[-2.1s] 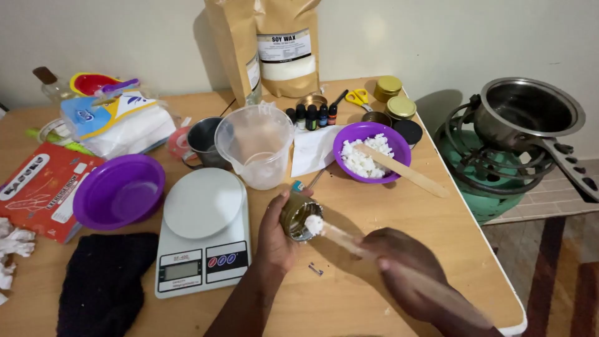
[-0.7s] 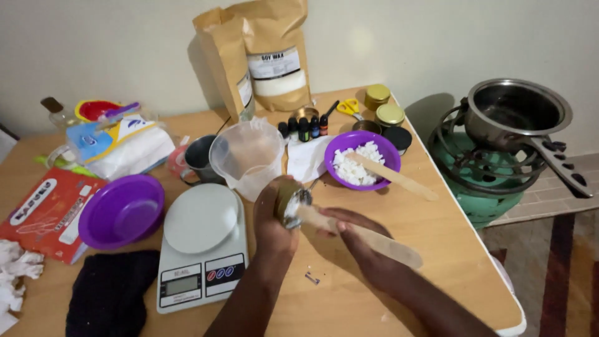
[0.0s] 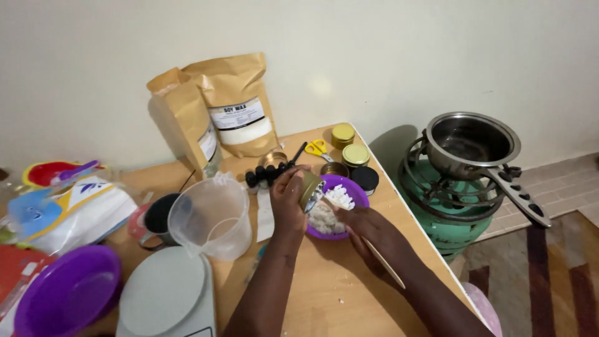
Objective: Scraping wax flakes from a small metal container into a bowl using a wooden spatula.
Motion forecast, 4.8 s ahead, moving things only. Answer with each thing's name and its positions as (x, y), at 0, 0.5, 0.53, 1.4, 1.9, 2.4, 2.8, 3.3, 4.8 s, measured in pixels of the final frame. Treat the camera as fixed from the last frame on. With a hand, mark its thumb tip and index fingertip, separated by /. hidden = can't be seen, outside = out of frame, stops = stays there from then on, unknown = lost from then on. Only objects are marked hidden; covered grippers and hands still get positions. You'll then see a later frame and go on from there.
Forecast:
small gold metal tin: (312, 191) (309, 188) (309, 188) (313, 184) (325, 189) (326, 189) (321, 189) (327, 191) (321, 192)
flat wooden spatula: (363, 242) (364, 223) (364, 222) (380, 222) (398, 214) (377, 234) (364, 244) (379, 230) (375, 229)
left hand: (301, 175)/(308, 170) (298, 173)/(306, 168) (298, 173)/(305, 168) (305, 168)/(311, 163) (318, 170)/(325, 169) (319, 174)/(327, 171) (314, 172)/(319, 171) (322, 172)/(328, 168) (316, 173)/(321, 169)
right hand: (349, 231)/(337, 213) (350, 210)/(336, 206) (350, 208)/(336, 206) (364, 212)/(351, 210) (394, 197)/(371, 198) (355, 227)/(344, 225) (353, 241)/(336, 235) (355, 218)/(347, 203) (354, 210)/(349, 206)

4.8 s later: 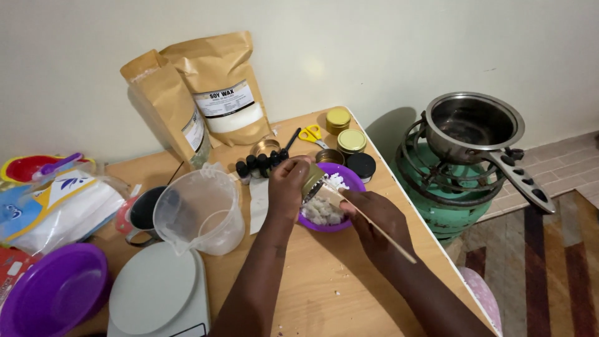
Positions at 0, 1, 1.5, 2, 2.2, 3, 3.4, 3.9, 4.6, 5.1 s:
small gold metal tin: (313, 182) (311, 181) (304, 180) (309, 179) (309, 181) (305, 180) (314, 185) (306, 181) (290, 178) (297, 270)
flat wooden spatula: (369, 222) (361, 227) (360, 210) (364, 206) (360, 210) (373, 207) (385, 204) (367, 235) (423, 195) (415, 215)
left hand: (306, 162)/(312, 157) (301, 159)/(309, 157) (299, 159)/(305, 156) (300, 160)/(308, 156) (300, 162)/(309, 157) (292, 160)/(303, 154) (307, 163)/(317, 159) (299, 158)/(304, 158) (279, 173)/(282, 168) (308, 304)/(271, 259)
right hand: (346, 202)/(341, 197) (341, 208)/(339, 199) (344, 203)/(346, 204) (353, 194)/(340, 217) (346, 201)/(342, 208) (369, 200)/(352, 211) (380, 195)/(356, 187) (341, 209)/(344, 206) (417, 183)/(392, 174) (406, 203)/(380, 197)

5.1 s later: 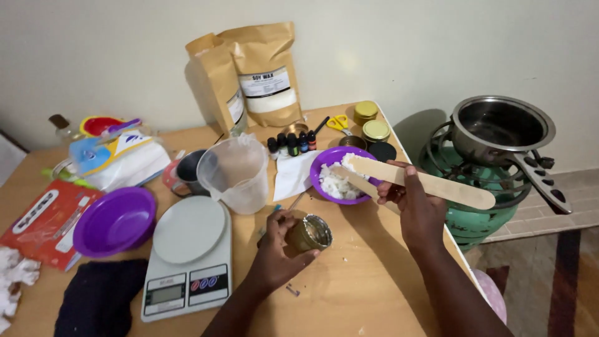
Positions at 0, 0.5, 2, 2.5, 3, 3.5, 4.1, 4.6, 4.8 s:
flat wooden spatula: (418, 181) (376, 196) (364, 190) (349, 191) (351, 191) (355, 186) (337, 193) (356, 186) (368, 184)
flat wooden spatula: (369, 189) hidden (293, 183) (294, 186) (295, 188) (294, 185) (296, 187) (295, 186) (291, 180)
left hand: (316, 253)/(289, 214) (316, 243)/(293, 204) (292, 171)/(300, 177) (292, 178)/(305, 175) (291, 179)/(307, 182) (287, 181)/(305, 179) (293, 178)/(313, 185) (290, 179)/(306, 179) (286, 171)/(301, 195)
right hand: (411, 168)/(390, 165) (371, 187)/(357, 175) (366, 198)/(377, 202) (364, 218)/(354, 190) (366, 219)/(352, 189) (369, 216)/(359, 187) (355, 228)/(341, 194) (369, 213)/(358, 186) (377, 208)/(370, 183)

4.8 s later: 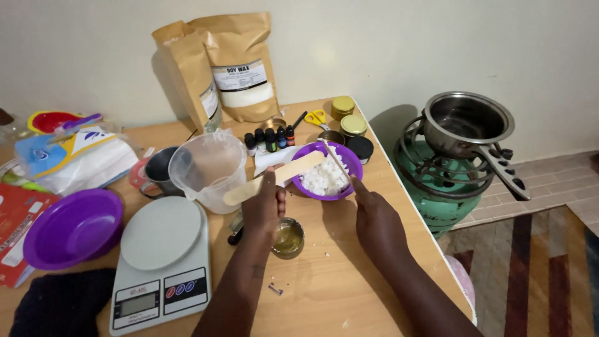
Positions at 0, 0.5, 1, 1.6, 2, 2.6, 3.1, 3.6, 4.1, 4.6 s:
flat wooden spatula: (352, 180) (343, 182) (323, 189) (343, 183) (320, 189) (346, 183) (348, 188) (356, 190) (357, 185) (350, 187)
flat wooden spatula: (274, 178) (275, 177) (276, 178) (270, 179) (275, 181) (273, 179) (304, 193) (313, 190) (313, 188) (304, 186)
left hand: (269, 168)/(285, 192) (272, 177)/(276, 167) (261, 175)/(283, 177) (253, 173)/(275, 172) (261, 173)/(282, 175) (255, 173)/(277, 170) (317, 186)/(317, 181) (321, 183)/(325, 177) (322, 188)/(321, 164) (311, 218)/(311, 184)
right hand: (361, 203)/(354, 179) (354, 208)/(345, 183) (340, 222)/(325, 189) (355, 208)/(348, 181) (340, 222)/(325, 193) (357, 209)/(348, 188) (353, 207)/(350, 194) (354, 203)/(360, 198) (359, 199)/(362, 201) (355, 203)/(355, 203)

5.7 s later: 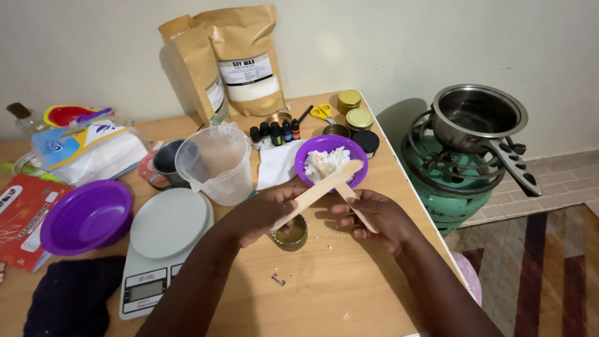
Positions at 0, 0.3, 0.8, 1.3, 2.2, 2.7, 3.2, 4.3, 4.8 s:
flat wooden spatula: (344, 192) (346, 196) (344, 190) (347, 181) (348, 187) (348, 184) (358, 176) (334, 177) (334, 178)
flat wooden spatula: (316, 194) (326, 203) (323, 185) (327, 190) (316, 168) (307, 164) (301, 158) (297, 179) (297, 179)
left hand: (294, 204)/(308, 195) (321, 208)/(312, 206) (320, 201)/(306, 189) (320, 203)/(313, 212) (303, 179)/(305, 182) (299, 174)/(303, 174) (290, 177)/(287, 178) (303, 180)/(302, 189) (299, 175)/(297, 187)
right hand: (349, 200)/(344, 200) (347, 205)/(345, 201) (347, 204)/(342, 193) (351, 193)/(343, 194) (353, 198)/(347, 201) (356, 198)/(349, 202) (360, 192)/(369, 186) (352, 202)/(336, 169) (350, 208)/(331, 175)

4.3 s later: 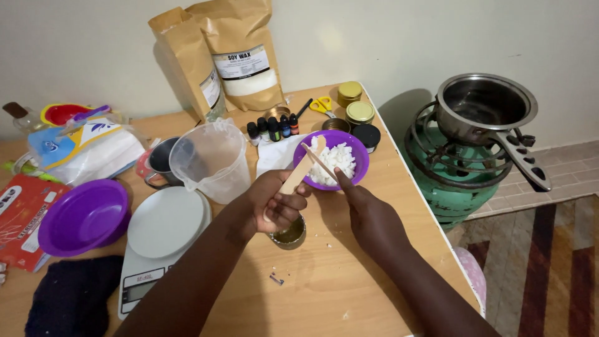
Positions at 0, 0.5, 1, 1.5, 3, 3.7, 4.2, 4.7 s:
flat wooden spatula: (333, 176) (333, 177) (336, 174) (334, 173) (336, 176) (345, 172) (351, 174) (354, 180)
flat wooden spatula: (295, 178) (295, 178) (297, 182) (293, 178) (291, 174) (298, 176) (297, 175) (324, 184)
left hand: (301, 179)/(301, 189) (297, 173)/(295, 186) (296, 181)/(292, 197) (292, 174)/(288, 187) (300, 184)/(282, 192) (302, 188)/(285, 193) (305, 191)/(281, 185) (322, 195)/(313, 189)
right hand: (352, 202)/(336, 168) (350, 208)/(330, 174) (353, 202)/(335, 165) (353, 205)/(334, 172) (355, 208)/(337, 173) (364, 204)/(347, 169) (359, 192)/(357, 174) (362, 197)/(359, 183)

